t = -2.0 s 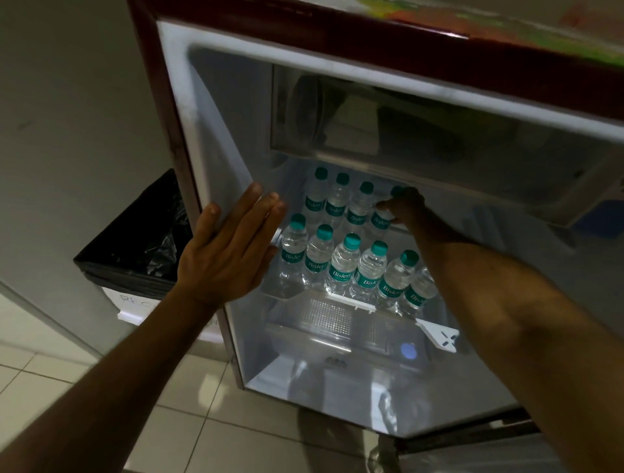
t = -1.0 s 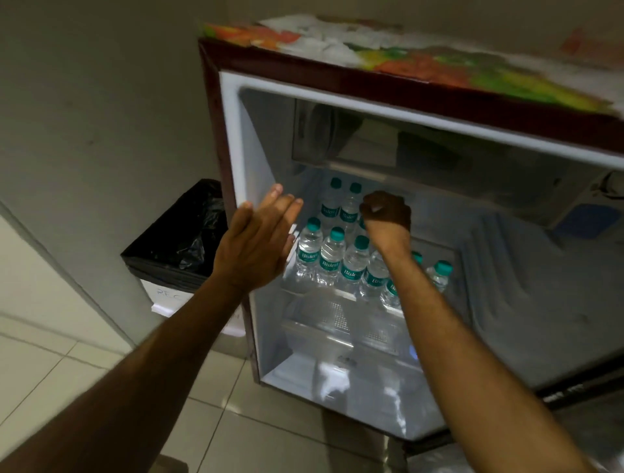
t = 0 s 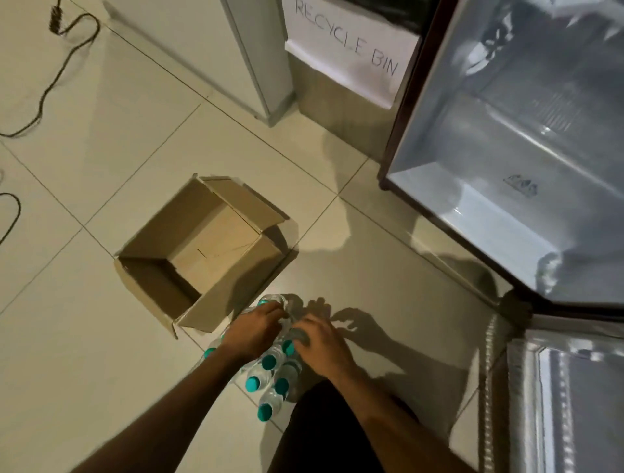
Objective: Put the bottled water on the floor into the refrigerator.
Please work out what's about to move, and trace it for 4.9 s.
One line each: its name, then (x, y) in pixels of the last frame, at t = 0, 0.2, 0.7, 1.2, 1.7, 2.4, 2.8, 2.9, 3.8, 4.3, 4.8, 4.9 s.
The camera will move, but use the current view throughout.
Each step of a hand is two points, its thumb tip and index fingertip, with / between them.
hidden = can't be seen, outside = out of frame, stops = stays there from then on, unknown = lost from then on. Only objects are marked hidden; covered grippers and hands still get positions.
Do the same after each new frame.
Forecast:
small water bottle with teal cap: (292, 349) (291, 351) (349, 312) outside outside hidden hidden hidden outside outside stops
small water bottle with teal cap: hidden (282, 326) (315, 300) outside hidden hidden hidden hidden hidden hidden hidden hidden
left hand: (281, 323)/(286, 317) (284, 331)/(286, 321) (311, 299)/(318, 285) outside unknown
right hand: (294, 338)/(291, 324) (290, 352)/(284, 333) (352, 321)/(350, 296) outside outside unknown

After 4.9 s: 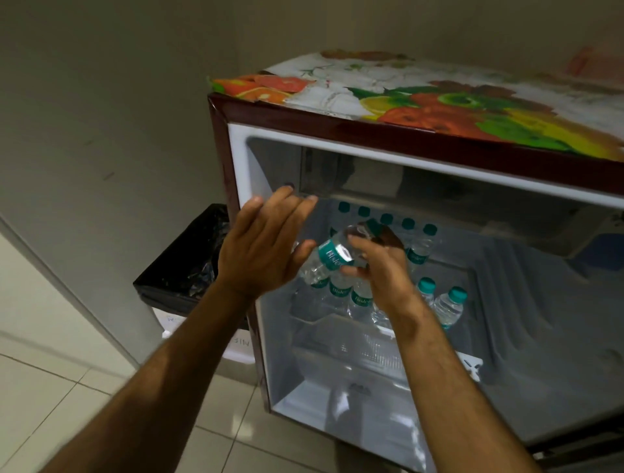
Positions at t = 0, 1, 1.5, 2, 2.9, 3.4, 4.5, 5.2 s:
small water bottle with teal cap: (336, 253) (339, 239) stops
small water bottle with teal cap: hidden hidden hidden hidden outside outside (358, 337) (375, 227)
small water bottle with teal cap: hidden hidden hidden hidden outside outside (309, 287) (308, 288)
left hand: (307, 232)/(303, 193) (306, 241)/(290, 196) (305, 240)/(291, 196) (258, 362)/(261, 331) outside outside (316, 252)/(319, 235) (319, 260)/(317, 241)
right hand: (348, 238)/(352, 229) (334, 234)/(345, 208) (327, 215)/(339, 209) (288, 357)/(284, 346) outside outside (403, 309)/(404, 291) (401, 220)/(406, 215)

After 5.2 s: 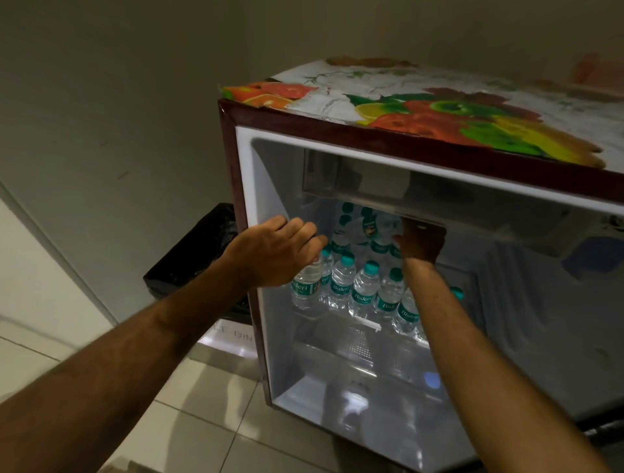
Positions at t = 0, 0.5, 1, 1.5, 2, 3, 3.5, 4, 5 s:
small water bottle with teal cap: (374, 227) (368, 241) (361, 240) stops
small water bottle with teal cap: (306, 282) (305, 283) (303, 283) (303, 287) (335, 258) (381, 247) (383, 250) stops
left hand: (317, 256)/(316, 238) (306, 253)/(311, 239) (309, 255)/(308, 242) (308, 259)/(310, 243) (314, 253)/(317, 222) (312, 251)/(310, 222) (312, 252)/(309, 222) (308, 261)/(307, 236) outside
right hand: (399, 221)/(404, 216) (375, 224)/(371, 221) (366, 225)/(366, 220) (313, 278)/(307, 247) (345, 254)/(345, 243) (382, 241)/(388, 229) (389, 246)/(388, 227) (344, 268)/(339, 263) outside

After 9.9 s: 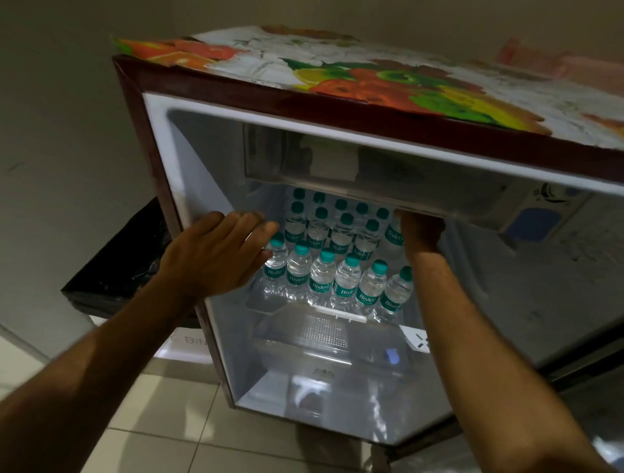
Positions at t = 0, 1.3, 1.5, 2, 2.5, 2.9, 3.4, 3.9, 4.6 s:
small water bottle with teal cap: hidden hidden hidden outside outside outside outside outside (346, 278)
small water bottle with teal cap: hidden hidden hidden outside outside outside outside (324, 325) (269, 279)
left hand: (266, 241)/(262, 215) (266, 249)/(261, 227) (233, 322)/(237, 301) outside outside outside outside (294, 283)/(295, 255) (260, 240)/(265, 213)
right hand: (401, 205)/(414, 205) (337, 247)/(331, 251) (285, 332)/(278, 332) outside outside outside outside (360, 468)/(355, 450) (377, 262)/(379, 253)

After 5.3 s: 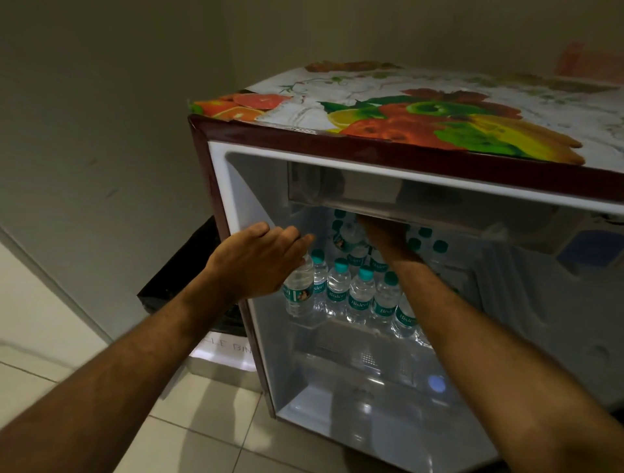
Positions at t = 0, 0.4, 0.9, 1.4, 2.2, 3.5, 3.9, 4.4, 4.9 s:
small water bottle with teal cap: (349, 235) (337, 246) (334, 249) (332, 252) (332, 252) (332, 252) (332, 252) hidden hidden
small water bottle with teal cap: (298, 287) (296, 287) (294, 287) (294, 289) (365, 240) (355, 258) (351, 269) hidden hidden
left hand: (301, 259)/(306, 231) (298, 256)/(306, 230) (299, 258)/(305, 231) (297, 264)/(306, 236) (299, 261)/(292, 219) (297, 259)/(292, 220) (291, 291)/(297, 263) outside outside
right hand: (357, 208)/(366, 212) (341, 240)/(334, 226) (334, 241)/(329, 231) (286, 295)/(287, 263) (388, 215)/(388, 218) (357, 248)/(361, 239) (318, 313)/(314, 301) outside outside

